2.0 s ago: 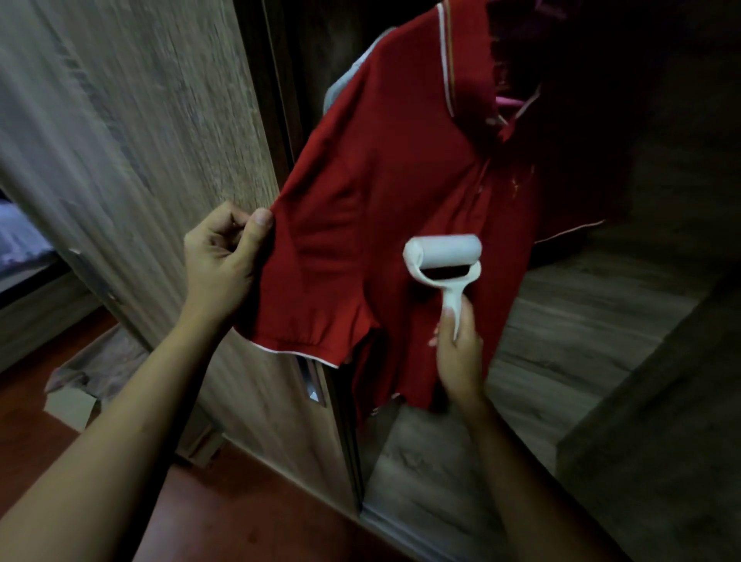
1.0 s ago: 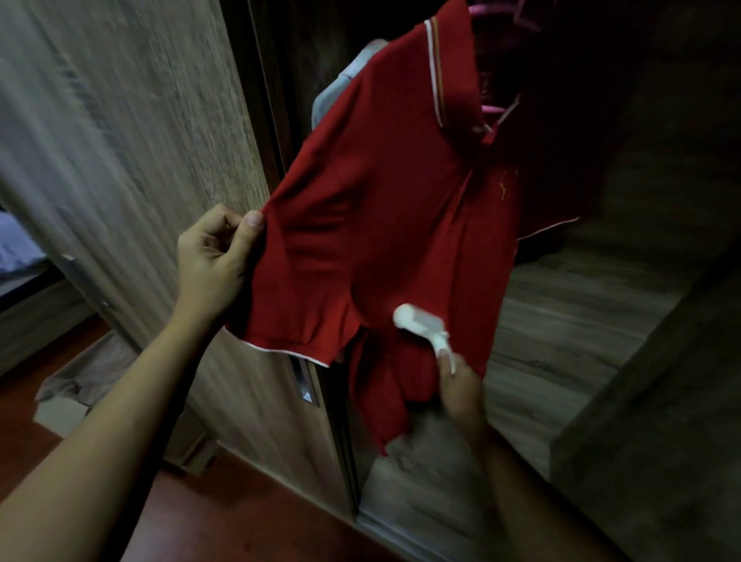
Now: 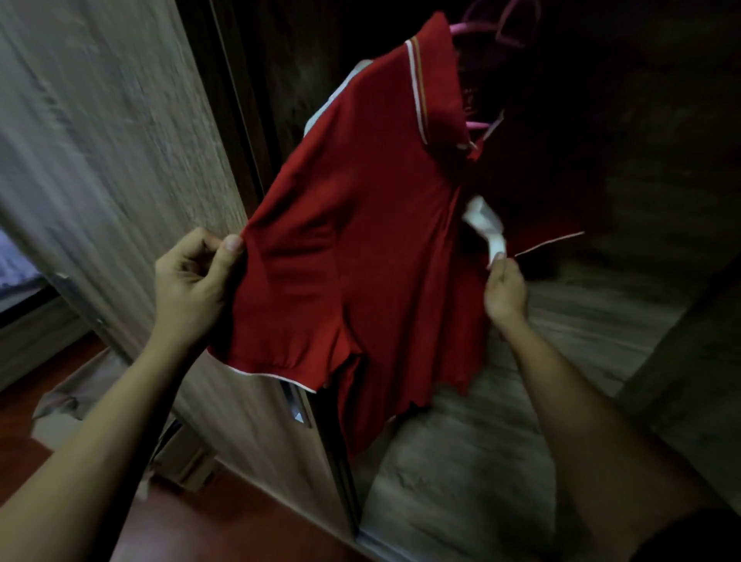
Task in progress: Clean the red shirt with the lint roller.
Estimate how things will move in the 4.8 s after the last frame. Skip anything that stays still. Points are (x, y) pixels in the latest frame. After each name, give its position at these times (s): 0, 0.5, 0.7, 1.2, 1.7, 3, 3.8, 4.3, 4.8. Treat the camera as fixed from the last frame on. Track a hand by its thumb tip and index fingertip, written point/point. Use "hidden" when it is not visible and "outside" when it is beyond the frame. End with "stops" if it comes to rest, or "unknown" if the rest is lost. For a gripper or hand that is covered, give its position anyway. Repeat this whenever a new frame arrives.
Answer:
white lint roller: (487, 226) (433, 324) (451, 235) (413, 277) (404, 388) (394, 307) (514, 388) outside hidden
red polo shirt with white trim: (388, 243) (395, 242) (399, 248) (396, 235) (393, 246) (378, 249) (425, 283) (488, 367) (488, 367)
left hand: (234, 230)/(240, 264) (234, 232)/(241, 264) (233, 232)/(241, 262) (233, 232)/(233, 262) (236, 233)/(239, 263) (238, 232)/(225, 264) (404, 373)/(385, 379) outside/(612, 553) unknown
right hand: (495, 266)/(483, 280) (452, 350)/(440, 360) (465, 279)/(453, 289) (434, 303)/(430, 311) (414, 404)/(428, 413) (406, 348)/(419, 352) (540, 436)/(545, 441) outside unknown

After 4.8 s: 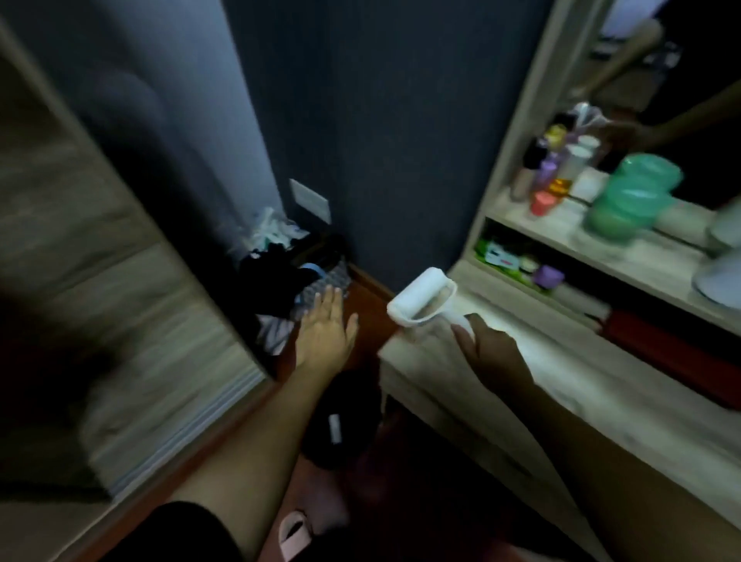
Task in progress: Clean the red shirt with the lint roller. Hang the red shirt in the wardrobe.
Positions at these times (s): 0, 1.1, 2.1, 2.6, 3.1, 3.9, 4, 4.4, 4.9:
white lint roller: (426, 302) (566, 358) hidden hidden hidden hidden hidden hidden hidden
left hand: (365, 314)/(343, 294) (498, 312)/(488, 282) unknown
right hand: (463, 330)/(470, 327) (579, 355)/(596, 355) unknown

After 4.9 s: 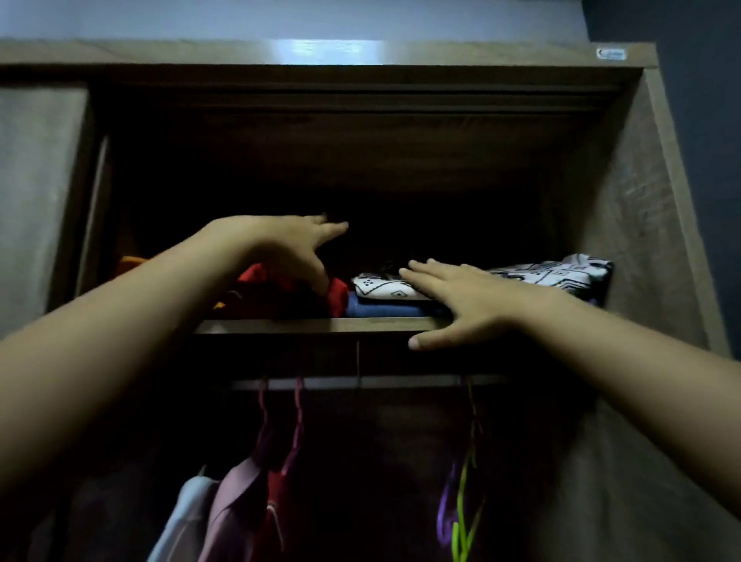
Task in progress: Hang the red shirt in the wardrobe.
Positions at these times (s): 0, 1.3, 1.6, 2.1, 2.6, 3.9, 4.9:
red polo shirt with yellow trim: (284, 295) (296, 286) (288, 277) (284, 225) (204, 176) outside hidden
left hand: (323, 284)/(348, 220) (349, 282)/(335, 267) (319, 288)/(320, 257) (298, 193)/(304, 153) (210, 81)/(207, 42) outside/(96, 560) outside
right hand: (410, 342)/(398, 262) (407, 333)/(381, 270) (413, 340)/(391, 274) (391, 343)/(409, 256) (209, 270)/(337, 4) outside/(422, 554) outside

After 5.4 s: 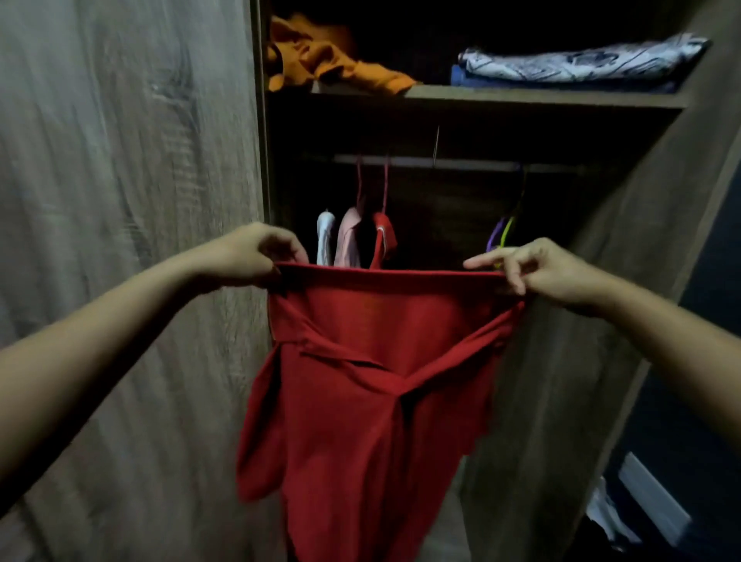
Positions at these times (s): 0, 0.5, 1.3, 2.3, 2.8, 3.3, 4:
red polo shirt with yellow trim: (376, 406) (440, 434) (583, 384) (539, 398) (481, 393) (499, 429) (506, 451)
purple plastic hanger: (497, 234) (497, 234) (494, 240) (434, 229) (403, 256) (436, 308) (469, 277)
left hand: (270, 280)/(305, 272) (362, 320)/(398, 319) (506, 215)/(504, 231) (410, 245)/(407, 268) (339, 298)/(332, 321) (360, 331)/(340, 349) (377, 422)/(395, 386)
right hand: (506, 296)/(513, 301) (562, 338)/(520, 325) (609, 275)/(606, 272) (554, 289)/(541, 279) (545, 270)/(527, 245) (485, 275)/(462, 249) (488, 268)/(504, 256)

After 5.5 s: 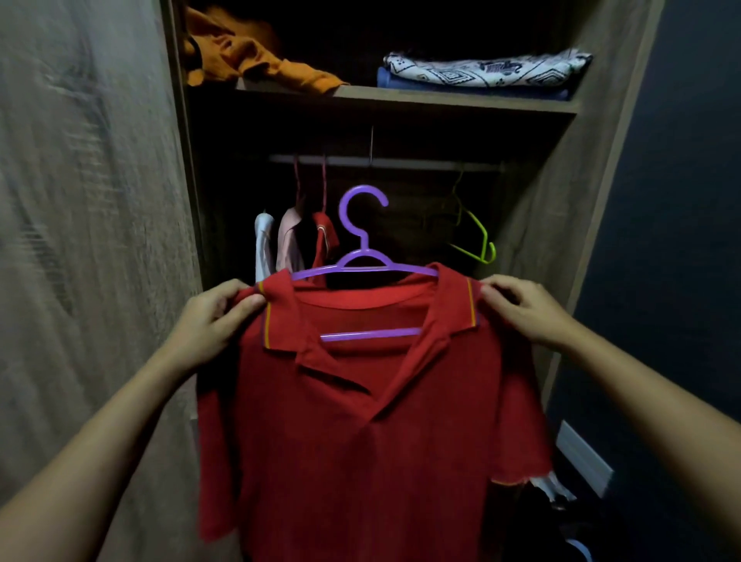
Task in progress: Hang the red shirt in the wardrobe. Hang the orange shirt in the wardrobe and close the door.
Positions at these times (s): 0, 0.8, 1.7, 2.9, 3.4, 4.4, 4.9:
red polo shirt with yellow trim: (370, 429) (365, 413) (403, 337) (399, 238) (386, 288) stops
purple plastic hanger: (366, 276) (379, 271) (384, 210) hidden (390, 197) stops
orange shirt: (245, 58) (245, 58) (245, 58) (245, 58) (247, 57) (341, 60) (390, 272)
left hand: (263, 298)/(268, 302) (281, 280)/(281, 288) (394, 277)/(382, 253) (367, 187)/(368, 175) (322, 53)/(282, 47) (336, 96)/(325, 54) (351, 237)/(344, 205)
right hand: (475, 293)/(467, 295) (455, 283)/(452, 268) (371, 218)/(372, 226) (390, 169)/(387, 165) (398, 101)/(399, 60) (379, 106)/(407, 36) (379, 235)/(374, 227)

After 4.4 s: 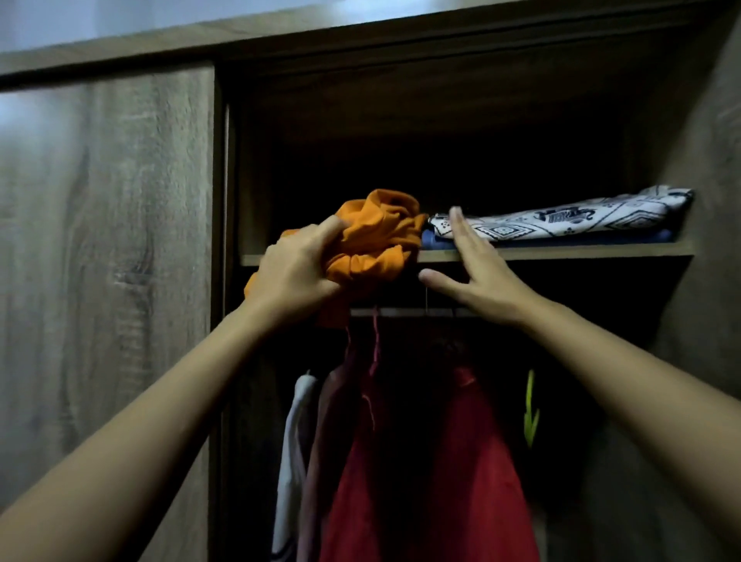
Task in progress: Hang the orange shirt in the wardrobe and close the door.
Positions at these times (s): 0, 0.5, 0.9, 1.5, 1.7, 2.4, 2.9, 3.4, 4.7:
orange shirt: (365, 241) (424, 556) outside outside outside outside outside outside outside
lime green plastic hanger: (530, 408) (530, 408) (530, 408) (530, 408) (530, 408) (530, 408) (530, 408) (549, 421) (475, 461)
left hand: (360, 277)/(352, 235) (371, 466)/(365, 412) outside outside outside outside outside (572, 452)/(553, 421) (410, 519)/(414, 489)
right hand: (415, 278)/(445, 204) (408, 472)/(409, 443) outside outside outside outside outside (685, 505)/(641, 449) (687, 491)/(658, 447)

